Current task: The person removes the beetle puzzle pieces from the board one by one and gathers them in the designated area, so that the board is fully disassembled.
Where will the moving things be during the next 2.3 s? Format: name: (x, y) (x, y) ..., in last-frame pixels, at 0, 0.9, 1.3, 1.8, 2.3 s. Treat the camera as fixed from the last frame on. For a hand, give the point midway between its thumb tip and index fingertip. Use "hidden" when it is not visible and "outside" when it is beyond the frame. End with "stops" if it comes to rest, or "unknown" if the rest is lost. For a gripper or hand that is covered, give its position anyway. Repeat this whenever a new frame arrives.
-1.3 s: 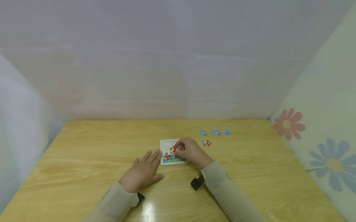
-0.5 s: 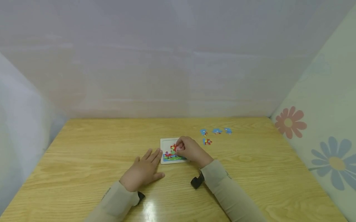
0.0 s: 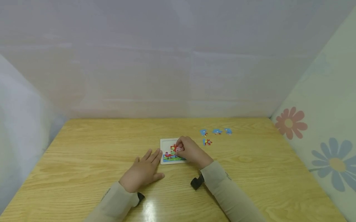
red and yellow puzzle piece: (174, 149) (174, 149) (179, 144) (196, 136) (216, 137)
right hand: (171, 150) (172, 146) (176, 141) (193, 133) (212, 133)

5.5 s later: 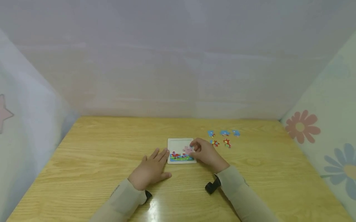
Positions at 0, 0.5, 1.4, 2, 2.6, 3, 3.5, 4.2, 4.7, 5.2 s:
pale pink puzzle piece: (187, 150) (188, 149) (188, 150) (188, 150) (188, 149) (188, 150) (188, 150) (215, 139) (234, 137) (239, 141)
right hand: (185, 151) (184, 151) (184, 150) (186, 149) (185, 149) (185, 148) (186, 147) (212, 135) (232, 134) (237, 137)

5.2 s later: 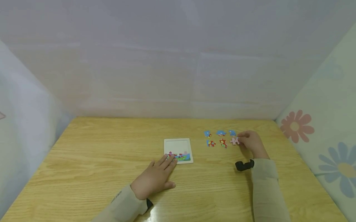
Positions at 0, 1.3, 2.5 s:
left hand: (171, 174) (171, 173) (165, 164)
right hand: (233, 137) (226, 133) (181, 143)

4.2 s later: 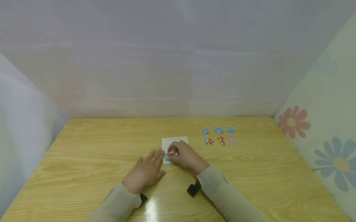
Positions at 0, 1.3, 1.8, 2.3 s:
right hand: (164, 156) (166, 153) (167, 151) (169, 147)

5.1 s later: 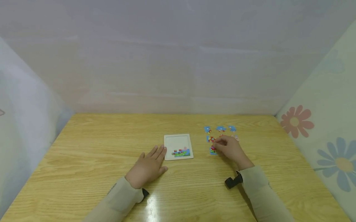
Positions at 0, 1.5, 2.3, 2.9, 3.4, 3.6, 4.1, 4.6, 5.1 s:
green and purple edge puzzle piece: (178, 153) (176, 153) (176, 154) (177, 153) (178, 152) (180, 149) (185, 146) (196, 142) (205, 140)
right hand: (208, 145) (174, 153) (174, 153) (175, 150) (176, 148) (178, 146) (184, 142) (195, 138) (203, 137)

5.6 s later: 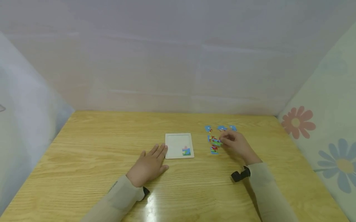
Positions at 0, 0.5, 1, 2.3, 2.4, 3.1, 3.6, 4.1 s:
green and purple edge puzzle piece: (216, 142) (226, 146) (226, 149) stops
right hand: (215, 139) (224, 142) (224, 145) (212, 141) (209, 141) (184, 151) stops

